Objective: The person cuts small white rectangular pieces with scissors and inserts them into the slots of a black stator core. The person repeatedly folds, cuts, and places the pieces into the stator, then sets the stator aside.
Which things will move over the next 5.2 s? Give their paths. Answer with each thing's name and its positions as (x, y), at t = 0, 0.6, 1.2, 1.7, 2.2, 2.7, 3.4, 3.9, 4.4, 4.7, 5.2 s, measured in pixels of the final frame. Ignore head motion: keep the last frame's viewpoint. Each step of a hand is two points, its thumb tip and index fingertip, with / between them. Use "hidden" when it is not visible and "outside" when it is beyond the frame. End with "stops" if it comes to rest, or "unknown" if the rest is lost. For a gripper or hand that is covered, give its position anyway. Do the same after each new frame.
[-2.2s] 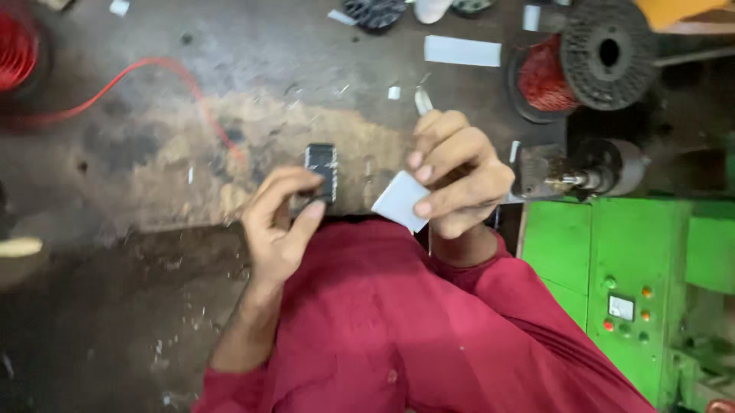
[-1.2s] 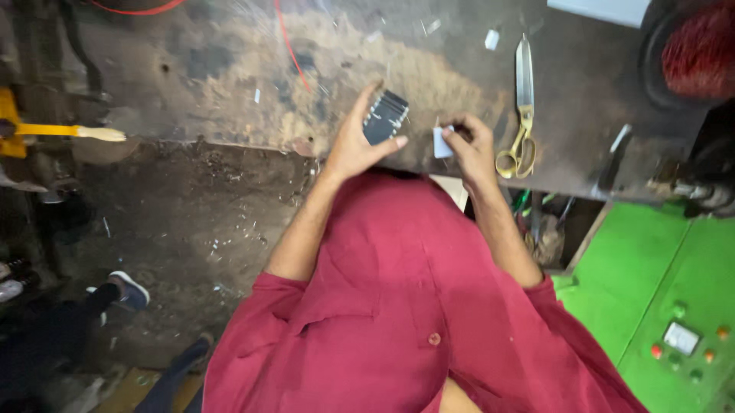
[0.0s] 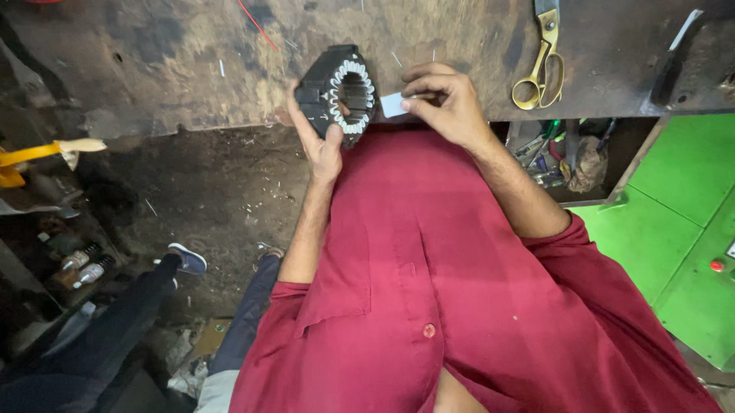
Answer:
black stator core: (338, 95) (349, 99) (345, 103) (350, 106) (348, 110) (357, 112) (406, 114) (421, 108) (414, 104) stops
small white insulation piece: (394, 106) (382, 111) (381, 118) (382, 117) (381, 123) hidden hidden hidden hidden hidden hidden
left hand: (340, 119)/(291, 72) (363, 136)/(316, 95) (355, 138)/(302, 95) (359, 140)/(309, 99) (353, 150)/(306, 111) (364, 153)/(322, 114) (377, 157)/(327, 101) (373, 155)/(327, 91) (368, 147)/(317, 86) (368, 146)/(320, 89) (375, 135)/(313, 94)
right hand: (406, 105)/(406, 91) (391, 117)/(396, 113) (395, 114)/(400, 115) (387, 125)/(391, 117) (389, 125)/(388, 116) (392, 123)/(397, 101) (426, 118)/(438, 65) (444, 117)/(484, 41) (433, 123)/(478, 41) (431, 124)/(467, 41) (445, 64)/(485, 24)

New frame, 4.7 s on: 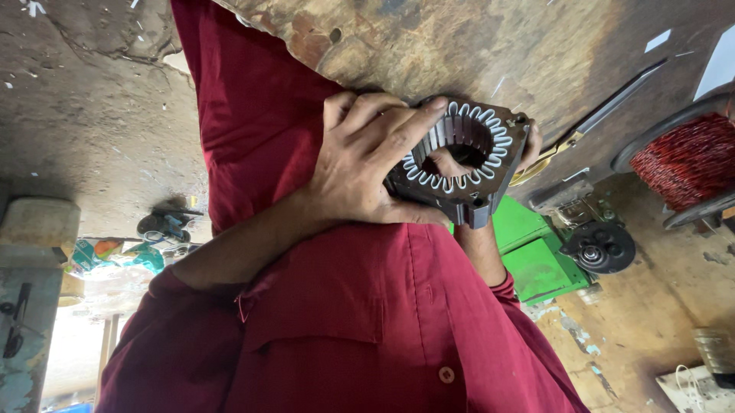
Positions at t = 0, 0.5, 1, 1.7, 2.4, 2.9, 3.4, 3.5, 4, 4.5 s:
black stator core: (462, 156) (457, 149) (458, 123) (489, 122) (476, 124) (469, 110) (466, 92) (470, 92) (524, 178) (524, 178)
small white insulation piece: hidden hidden hidden hidden hidden hidden hidden hidden (480, 117) (493, 227)
left hand: (449, 226)/(434, 104) (457, 212)/(428, 109) (448, 179)/(421, 85) (481, 147)/(459, 115) (434, 131)/(421, 111) (417, 104)/(410, 91) (420, 90)/(417, 88) (425, 84)/(420, 82) (454, 105)/(467, 85) (495, 227)/(496, 217)
right hand: (428, 152)/(525, 123) (492, 120)/(518, 90) (409, 134)/(504, 63) (421, 126)/(509, 45) (421, 148)/(441, 120) (427, 137)/(443, 108) (427, 113)/(439, 89) (428, 112)/(440, 91) (496, 171)/(532, 154) (506, 219)/(531, 217)

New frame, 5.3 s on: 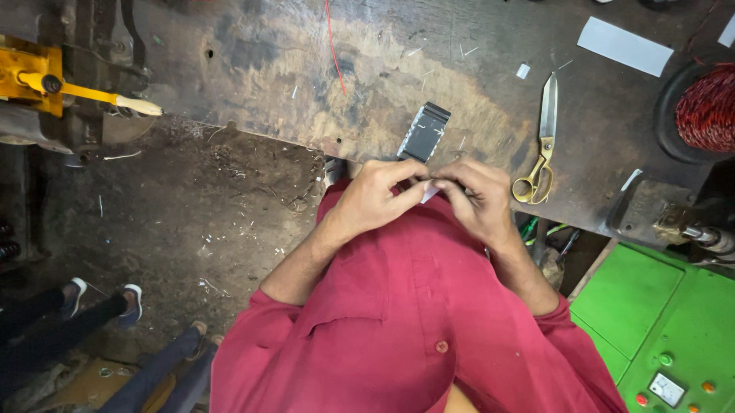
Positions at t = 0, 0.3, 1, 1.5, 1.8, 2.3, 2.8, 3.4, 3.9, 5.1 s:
small white insulation piece: (430, 192) (433, 196) (461, 226) (455, 230) (453, 224) hidden hidden (437, 192) hidden hidden
left hand: (427, 188)/(427, 177) (428, 197)/(429, 185) (449, 234)/(453, 224) (446, 234)/(446, 224) (448, 226)/(448, 217) (453, 205)/(455, 193) (447, 199)/(447, 187) (437, 191)/(435, 185) (434, 198)/(432, 191) (447, 204)/(442, 197)
right hand: (440, 180)/(438, 174) (444, 189)/(439, 184) (463, 227)/(466, 225) (465, 231)/(464, 223) (464, 224)/(466, 220) (460, 204)/(461, 198) (455, 195)/(458, 192) (448, 188)/(448, 183) (448, 194)/(451, 189) (452, 199)/(456, 193)

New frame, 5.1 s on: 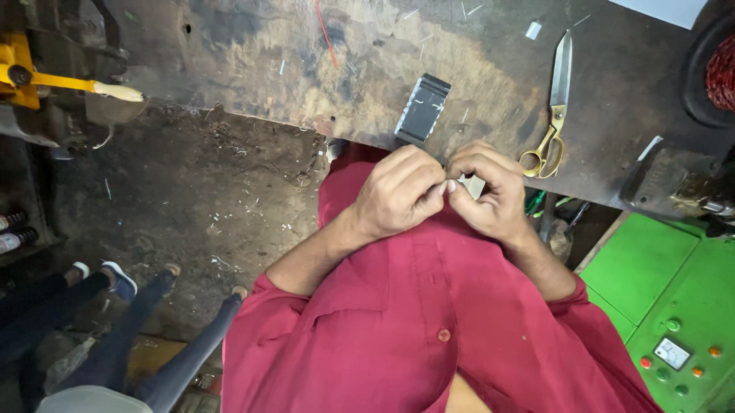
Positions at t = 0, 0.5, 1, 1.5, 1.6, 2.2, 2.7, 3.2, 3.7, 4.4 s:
small white insulation piece: hidden (397, 157) (378, 117) (376, 125) (378, 131) (390, 122) (402, 121) (410, 124) (407, 121) hidden
gold-handled scissors: (557, 115) (558, 113) (558, 113) (560, 115) (561, 115) (503, 187) (466, 187) (458, 186) (456, 184) (462, 177)
left hand: (444, 185)/(438, 178) (387, 151)/(383, 154) (383, 112)/(393, 96) (379, 120)/(390, 102) (375, 119)/(389, 105) (386, 111)/(401, 96) (401, 127)/(408, 100) (414, 127)/(413, 116) (414, 125)/(413, 112) (411, 119)/(419, 107)
right hand: (449, 178)/(454, 172) (530, 140)/(534, 134) (540, 155)/(554, 138) (543, 153)/(558, 147) (543, 153)/(558, 149) (576, 219)/(508, 212) (542, 221)/(482, 222) (527, 215)/(474, 213) (498, 216)/(476, 209) (493, 216)/(486, 212)

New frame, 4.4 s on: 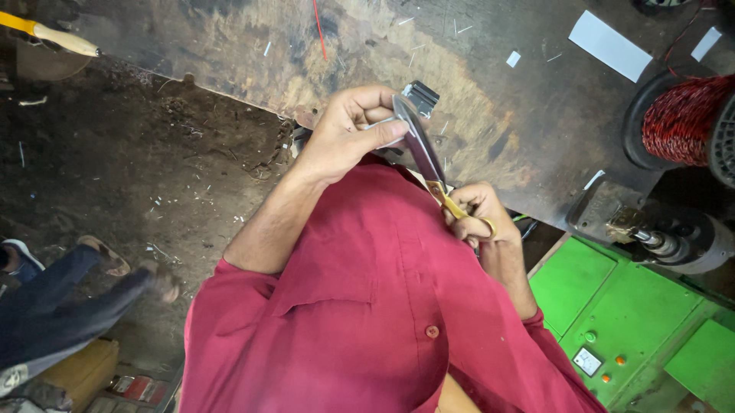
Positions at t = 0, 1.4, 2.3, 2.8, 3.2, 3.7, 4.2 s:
black stator core: (418, 101) (418, 101) (417, 106) (383, 131) (388, 131) (389, 132) (378, 144)
small white insulation piece: hidden (442, 160) (474, 142) (382, 170) (382, 177) (390, 182) (378, 188)
gold-handled scissors: (436, 186) (518, 144) stops
left hand: (400, 123)/(410, 113) (428, 170)/(431, 155) (425, 108)/(410, 88) (351, 138)/(344, 110) (358, 166)/(340, 133) (366, 189)/(344, 147) (354, 201)/(333, 163)
right hand: (460, 227)/(453, 222) (440, 173)/(452, 165) (476, 154)/(482, 155) (391, 174)/(395, 174) (389, 176)/(394, 179) (390, 191)/(394, 184) (385, 191)/(395, 180)

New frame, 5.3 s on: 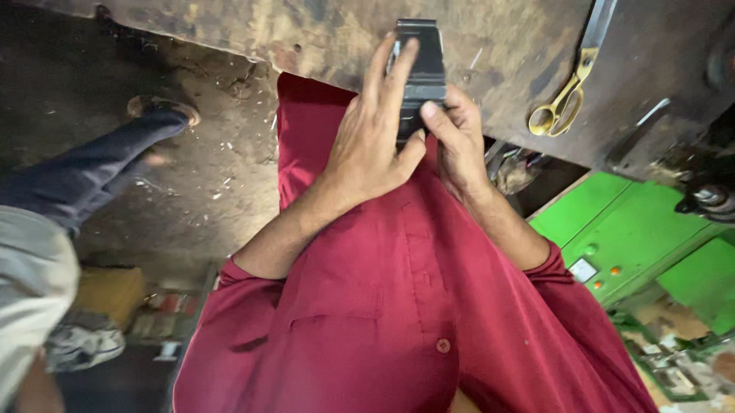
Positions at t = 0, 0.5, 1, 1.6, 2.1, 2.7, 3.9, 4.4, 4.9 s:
black stator core: (418, 78) (433, 97) (328, 158) (146, 259) (37, 370) outside hidden hidden outside
left hand: (418, 134)/(401, 45) (311, 158)/(271, 49) (263, 263)/(167, 187) (129, 349)/(37, 348) outside outside outside unknown
right hand: (431, 108)/(417, 90) (520, 104)/(448, 112) (420, 93)/(369, 87) (135, 198)/(150, 190) outside/(12, 320) outside unknown

